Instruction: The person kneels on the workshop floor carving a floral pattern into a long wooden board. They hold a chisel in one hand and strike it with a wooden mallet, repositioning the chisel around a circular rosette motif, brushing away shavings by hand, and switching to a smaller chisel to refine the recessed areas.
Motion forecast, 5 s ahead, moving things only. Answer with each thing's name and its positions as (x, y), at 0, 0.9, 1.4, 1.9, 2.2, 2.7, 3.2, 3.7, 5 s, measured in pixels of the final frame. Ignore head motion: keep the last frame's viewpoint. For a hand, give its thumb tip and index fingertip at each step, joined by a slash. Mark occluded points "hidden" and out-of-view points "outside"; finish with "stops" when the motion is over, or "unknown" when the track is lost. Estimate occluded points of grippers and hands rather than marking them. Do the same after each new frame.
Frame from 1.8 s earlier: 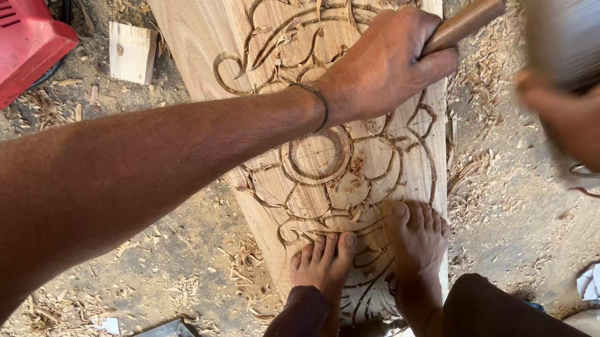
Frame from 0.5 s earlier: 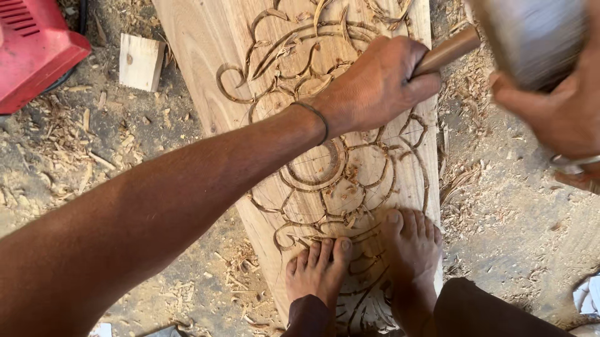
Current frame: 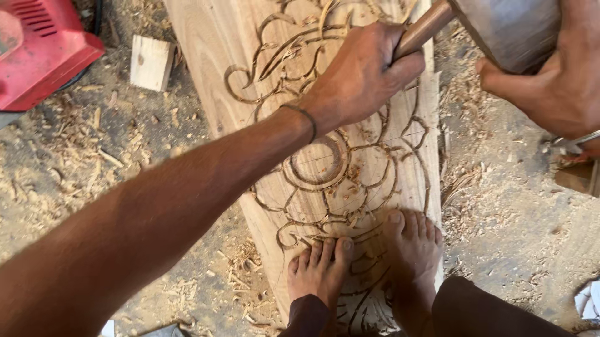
wooden-handled steel chisel: (392, 56) (362, 47) (347, 47) (324, 34) (351, 35) (364, 56) (327, 45) (311, 42) (393, 84)
dark wooden block mallet: (517, 39) (537, 26) (522, 10) (519, 35) (532, 35) (535, 13) (496, 1) outside (523, 97)
left hand: (413, 58)/(407, 72) (382, 36)/(378, 60) (370, 32)/(367, 56) (353, 4)/(345, 39) (382, 22)/(378, 43) (386, 42)/(383, 64) (348, 23)/(354, 44) (332, 14)/(334, 44) (430, 58)/(424, 53)
right hand: (498, 50)/(526, 19) (481, 45)/(509, 22) (393, 216)/(397, 207) (394, 216)/(398, 212) (392, 221)/(395, 211) (390, 223)/(395, 214) (393, 218)/(399, 213) (394, 213)/(399, 209) (492, 139)/(553, 69)

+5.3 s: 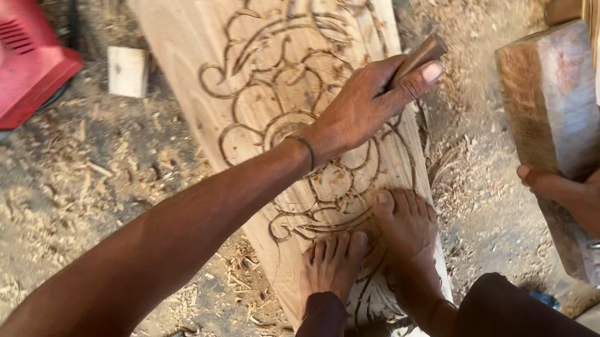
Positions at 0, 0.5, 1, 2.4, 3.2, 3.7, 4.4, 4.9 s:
wooden-handled steel chisel: (384, 92) (405, 118) (399, 122) (401, 155) (394, 170) (386, 172) (374, 185) (367, 188)
dark wooden block mallet: (558, 131) (560, 116) (545, 110) (537, 156) (528, 185) (507, 196) (482, 218) (487, 228)
left hand: (431, 80)/(415, 92) (442, 115)/(437, 119) (437, 125)/(430, 128) (459, 159)/(437, 148) (448, 183)/(431, 165) (438, 187)/(423, 168) (420, 211)/(407, 193) (412, 214)/(409, 192)
right hand: (516, 175)/(540, 152) (518, 174)/(532, 163) (499, 152)/(530, 117) (496, 200)/(516, 197) (481, 234)/(536, 202) (467, 236)/(530, 198) (453, 244)/(509, 210) (445, 248)/(499, 213)

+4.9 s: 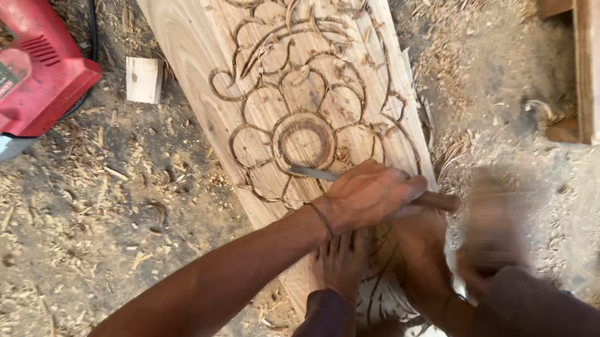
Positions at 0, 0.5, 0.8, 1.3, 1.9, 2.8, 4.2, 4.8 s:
wooden-handled steel chisel: (373, 187) (368, 192) (365, 194) (339, 28) (310, 49) (287, 50) (381, 185) (412, 158)
dark wooden block mallet: (497, 225) (511, 221) (504, 223) (473, 201) (455, 201) outside (383, 20) (383, 20)
left hand: (420, 211)/(416, 190) (408, 212)/(402, 201) (400, 223)/(391, 209) (386, 22)/(381, 4) (344, 27)/outside (306, 29)/(288, 3) (382, 187)/(384, 165) (354, 177)/(375, 180)
right hand: (456, 247)/(509, 209) (450, 245)/(498, 203) (450, 245)/(498, 203) (444, 242)/(491, 197) (445, 243)/(481, 192) (428, 160)/(452, 91) (412, 187)/(404, 185) (459, 164)/(436, 148)

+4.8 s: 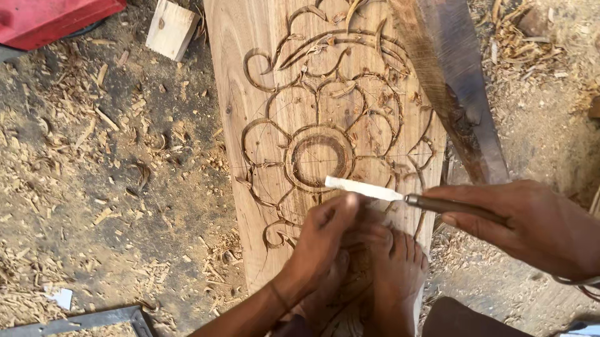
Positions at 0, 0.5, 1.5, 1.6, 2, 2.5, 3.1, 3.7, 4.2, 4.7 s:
wooden-handled steel chisel: (412, 200) (409, 182) (416, 183) (404, 183) (404, 189) (382, 205) (367, 225) (350, 215) (359, 221) (352, 216)
left hand: (351, 201)/(370, 209) (344, 189)/(366, 196) (342, 191)/(359, 197) (341, 190)/(360, 195) (336, 190)/(353, 199) (326, 189)/(345, 205) (320, 185)/(336, 203) (314, 178)/(321, 202) (320, 178)/(324, 203) (319, 174)/(321, 199)
right hand: (454, 221)/(437, 196) (448, 194)/(424, 178) (445, 194)/(421, 179) (445, 194)/(421, 177) (441, 204)/(418, 184) (419, 230)/(399, 202) (388, 246)/(380, 217) (370, 250)/(364, 222) (381, 253)/(372, 228) (374, 241)/(371, 215)

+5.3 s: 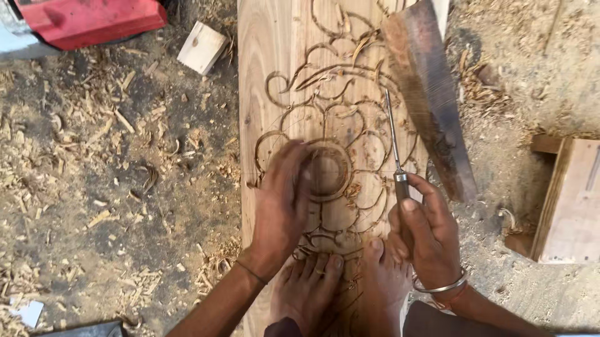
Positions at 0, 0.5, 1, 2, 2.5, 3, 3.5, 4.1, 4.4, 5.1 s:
wooden-handled steel chisel: (400, 174) (397, 177) (396, 178) (391, 179) (384, 189) (387, 187) (391, 190) (377, 184) (331, 225) (213, 166)
dark wooden block mallet: (427, 95) (427, 95) (427, 95) (427, 95) (427, 95) (427, 95) (427, 95) (427, 95) (427, 95) (431, 82)
left hand: (304, 179)/(313, 154) (328, 202)/(350, 166) (325, 187)/(337, 157) (326, 188)/(335, 157) (312, 227)/(314, 190) (329, 199)/(337, 162) (289, 205)/(295, 195) (320, 212)/(327, 197) (354, 244)/(376, 208) (188, 129)/(194, 116)
right hand: (405, 206)/(402, 182) (406, 205)/(402, 179) (406, 205)/(403, 178) (401, 207)/(397, 180) (395, 215)/(390, 191) (397, 214)/(393, 188) (400, 216)/(396, 193) (391, 219)/(386, 194) (366, 240)/(358, 226) (422, 122)/(468, 68)

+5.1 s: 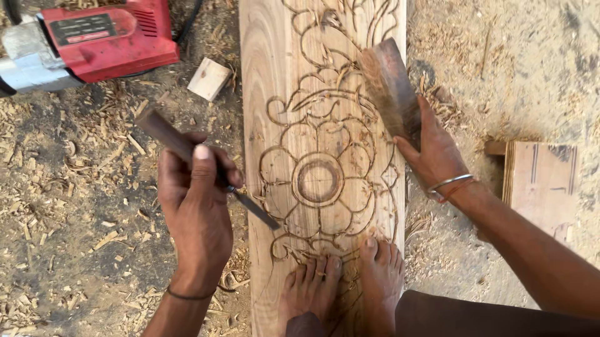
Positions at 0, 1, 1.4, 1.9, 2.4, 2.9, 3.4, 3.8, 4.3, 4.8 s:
wooden-handled steel chisel: (220, 181) (201, 141) (143, 163) (249, 207) (279, 228) (280, 226) (276, 221) (271, 227) (271, 225) (269, 222)
dark wooden block mallet: (398, 103) (365, 68) (294, 59) (257, 42) (140, 184) (239, 287) (229, 272) (149, 282) (208, 273) (205, 264)
left hand: (199, 148)/(202, 137) (184, 127)/(185, 130) (93, 150)/(106, 160) (232, 204)/(236, 205) (269, 231)/(268, 235) (269, 226)/(267, 230) (265, 220)/(265, 222) (261, 226)/(260, 230) (261, 222)/(260, 226) (260, 221)/(258, 224)
right hand: (395, 138)/(426, 92) (373, 110)/(383, 54) (291, 75)/(283, 34) (247, 65)/(224, 12) (349, 211)/(355, 205) (346, 206)/(359, 207) (341, 211)/(352, 207) (341, 212)/(350, 211) (339, 215)/(350, 211) (340, 216)/(354, 207)

